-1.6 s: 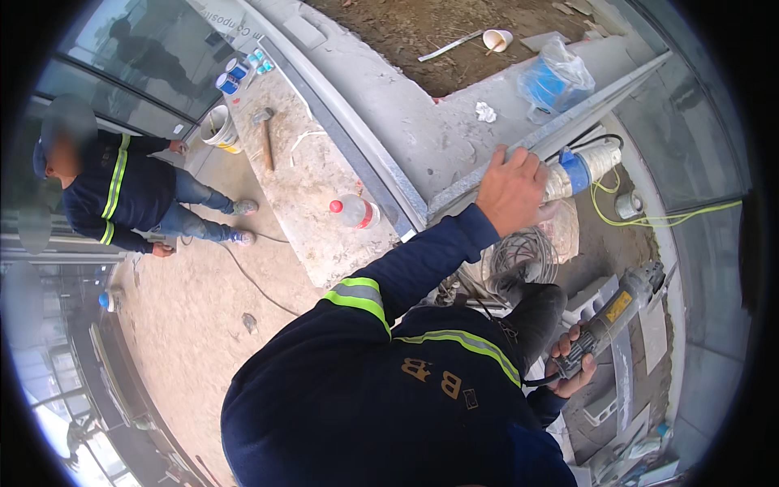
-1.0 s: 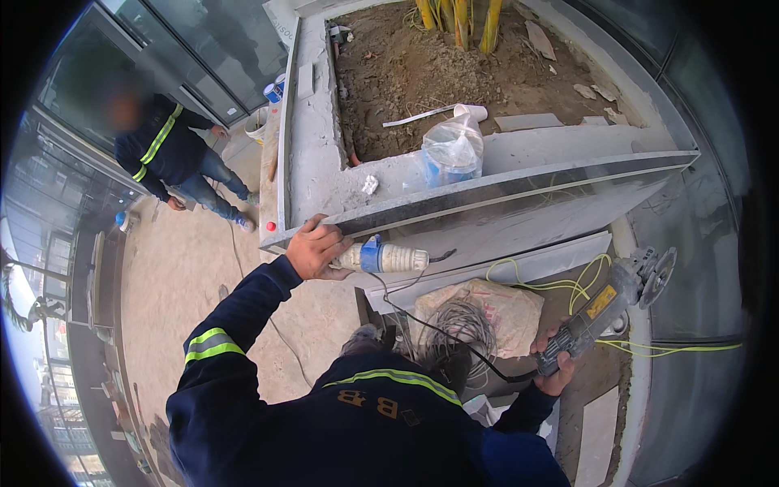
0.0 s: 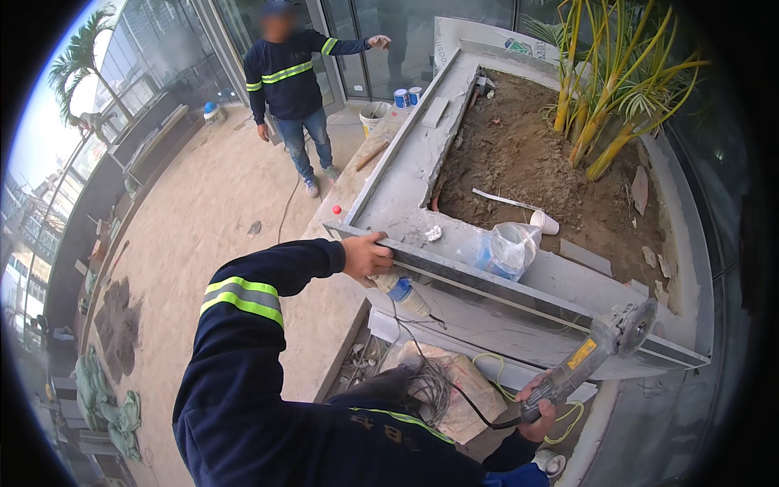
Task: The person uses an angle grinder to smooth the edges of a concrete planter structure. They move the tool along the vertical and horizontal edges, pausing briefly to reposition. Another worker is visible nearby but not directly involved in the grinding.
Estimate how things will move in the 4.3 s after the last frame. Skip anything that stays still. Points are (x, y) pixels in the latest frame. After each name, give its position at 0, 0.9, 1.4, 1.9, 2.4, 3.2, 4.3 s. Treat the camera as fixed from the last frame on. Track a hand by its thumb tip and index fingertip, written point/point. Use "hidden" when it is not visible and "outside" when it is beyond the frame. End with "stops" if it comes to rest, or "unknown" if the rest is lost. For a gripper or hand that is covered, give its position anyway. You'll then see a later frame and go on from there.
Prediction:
grey angle grinder: (588, 357) (586, 338) (638, 351) (642, 382) (607, 375) (565, 353) (512, 357)
blue and white power plug connector: (402, 291) (406, 292) (434, 322) (489, 372) (504, 379) (514, 382) (514, 382)
left hand: (373, 285)/(387, 268) (374, 289)/(382, 272) (412, 341)/(407, 321) (487, 382)/(469, 390) (510, 380)/(488, 383) (516, 365)/(519, 358) (481, 373)/(514, 349)
right hand: (543, 402)/(553, 369) (542, 371)/(540, 354) (607, 399)/(605, 368) (626, 423)/(618, 402) (601, 422)/(585, 401) (585, 402)/(558, 389) (530, 400)/(523, 384)

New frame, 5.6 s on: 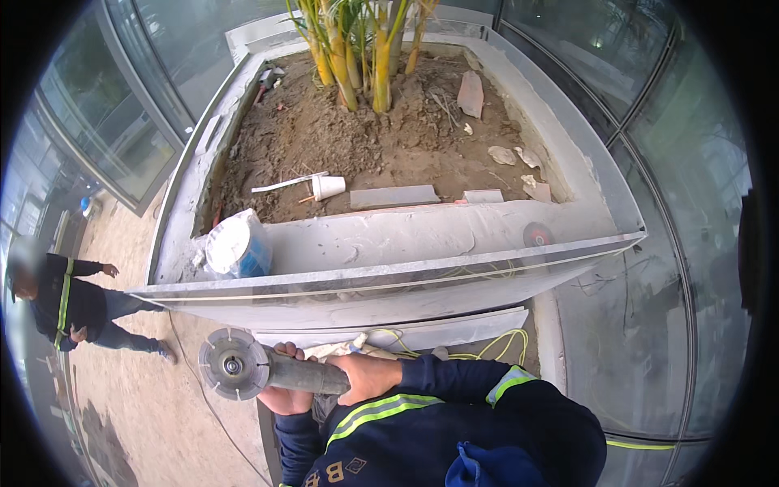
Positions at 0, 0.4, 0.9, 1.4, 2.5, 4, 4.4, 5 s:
grey angle grinder: (274, 370) (277, 373) (251, 371) (230, 363) (203, 358) (228, 364) (219, 377) (217, 389)
left hand: (246, 363)/(276, 344) (247, 372)/(271, 352) (230, 377)/(242, 356) (216, 375)/(226, 347) (219, 356)/(228, 346) (238, 362)/(241, 354) (230, 375)/(235, 364) (228, 385)/(231, 376)
right hand: (339, 393)/(323, 363) (341, 404)/(323, 383) (301, 398)/(292, 394) (281, 389)/(273, 380) (241, 379)/(233, 364) (64, 249)/(52, 222) (38, 221)/(31, 204) (38, 226)/(37, 213)

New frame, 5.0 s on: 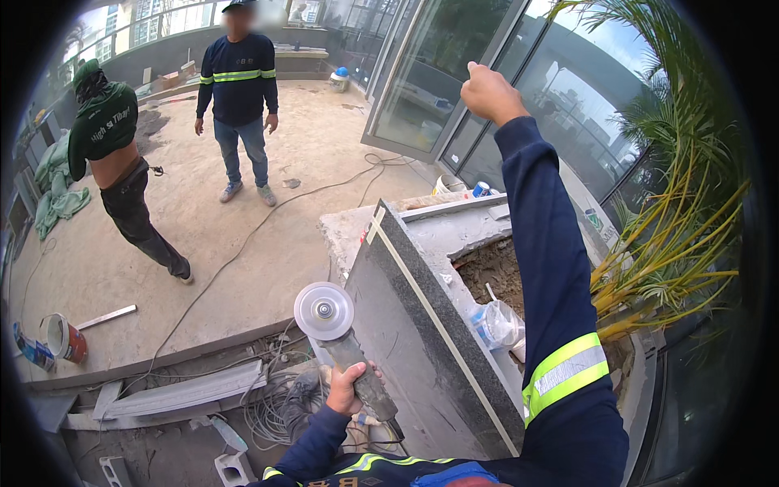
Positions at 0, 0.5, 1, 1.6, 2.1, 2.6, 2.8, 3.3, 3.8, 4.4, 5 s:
grey angle grinder: (344, 351) (352, 350) (381, 313) (372, 270) (372, 267) (370, 264) (370, 262) (370, 260) (374, 265) (372, 257) (377, 269)
left hand: (363, 367)/(367, 362) (370, 365)/(375, 364) (394, 324)/(398, 324) (384, 274)/(386, 279) (385, 270)/(387, 276) (384, 267)/(385, 273) (384, 266)/(385, 271) (385, 266)/(385, 271) (386, 270)/(388, 277) (386, 261)/(386, 268) (386, 274)/(388, 280)
right hand: (475, 87)/(475, 76) (425, 298)/(445, 263) (391, 359)/(405, 329) (378, 307)/(391, 287) (380, 301)/(392, 284) (379, 295)/(388, 282) (376, 294)/(385, 282) (376, 299)/(384, 283) (379, 303)/(386, 288) (378, 291)/(382, 280) (380, 305)/(387, 291)

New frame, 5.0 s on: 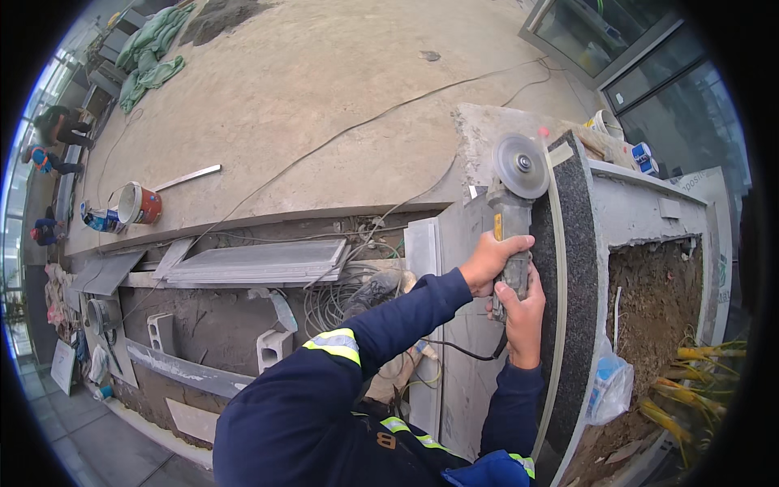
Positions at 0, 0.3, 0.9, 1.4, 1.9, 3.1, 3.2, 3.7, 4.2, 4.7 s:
grey angle grinder: (515, 220) (510, 212) (513, 207) (512, 224) (512, 234) (513, 211) (514, 206) (513, 210) (511, 236) (513, 216)
left hand: (524, 235)/(522, 242) (525, 229)/(523, 235) (529, 221)/(526, 229) (527, 241)/(525, 248) (528, 256)/(524, 259) (529, 226)/(526, 235) (531, 221)/(528, 229) (530, 225)/(527, 234) (528, 254)/(526, 260) (530, 234)/(527, 240)
right hand: (498, 282)/(514, 256) (498, 274)/(514, 248) (499, 265)/(514, 242) (497, 288)/(513, 260) (495, 301)/(513, 271) (500, 274)/(513, 250) (501, 267)/(514, 244) (501, 271)/(513, 249) (497, 301)/(514, 271) (502, 279)/(514, 255)

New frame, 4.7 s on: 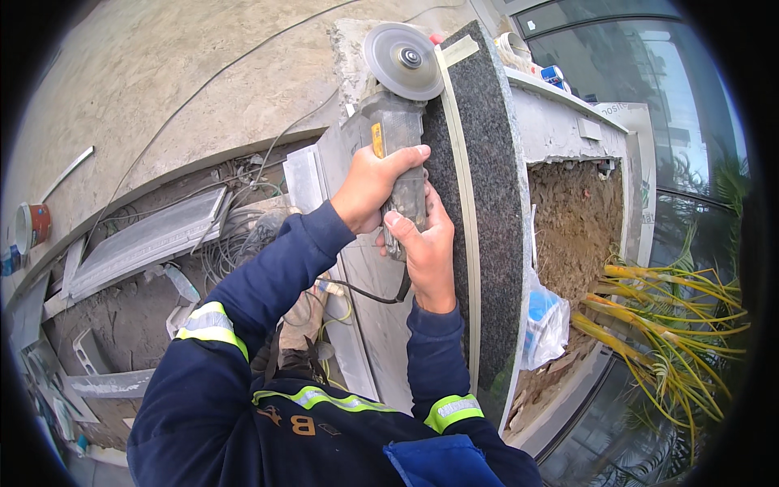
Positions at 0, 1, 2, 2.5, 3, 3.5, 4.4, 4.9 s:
grey angle grinder: (398, 130) (399, 143) (400, 129) (400, 129) (400, 165) (403, 146) (401, 151) (402, 169)
left hand: (423, 151)/(419, 159) (423, 164)/(419, 172) (425, 149)/(420, 158) (424, 150)/(420, 159) (424, 187)/(420, 193) (427, 166)/(422, 174) (426, 172)/(421, 179) (427, 192)/(423, 197)
right hand: (390, 211)/(403, 178) (388, 229)/(405, 188) (391, 211)/(404, 177) (389, 212)/(403, 179) (389, 251)/(404, 209) (394, 229)/(408, 191) (391, 237)/(405, 196) (394, 257)/(409, 212)

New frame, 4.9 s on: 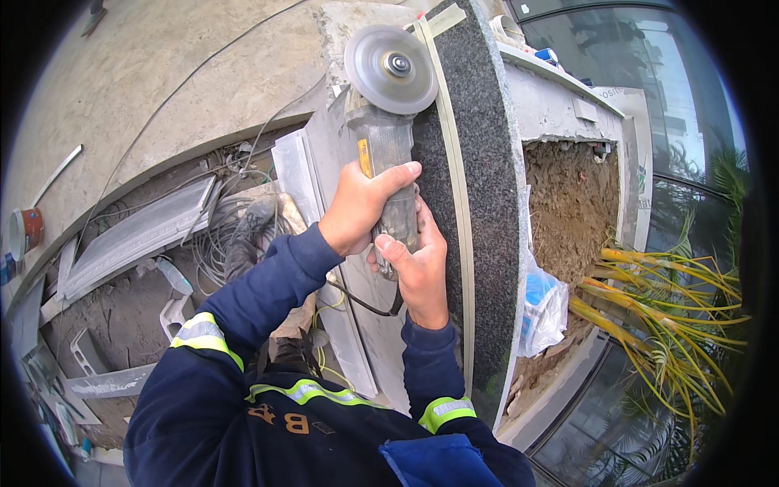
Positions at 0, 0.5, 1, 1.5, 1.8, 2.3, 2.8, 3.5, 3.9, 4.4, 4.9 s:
grey angle grinder: (387, 145) (390, 125) (391, 110) (390, 148) (390, 156) (392, 147) (392, 133) (391, 135) (392, 159) (394, 168) (393, 147)
left hand: (414, 168)/(410, 174) (417, 146)/(412, 154) (418, 126)/(414, 138) (416, 169)/(413, 176) (416, 180)/(414, 185) (418, 169)/(415, 174) (417, 150)/(416, 165) (416, 153)/(414, 164) (418, 180)/(413, 186) (419, 192)/(416, 196) (420, 170)/(417, 176)
right hand: (380, 238)/(396, 190) (381, 213)/(397, 173) (383, 193)/(396, 162) (384, 239)/(400, 194) (386, 250)/(402, 202) (387, 236)/(401, 192) (385, 221)/(401, 180) (381, 222)/(397, 181) (384, 248)/(402, 203) (388, 258)/(404, 211) (387, 237)/(403, 193)

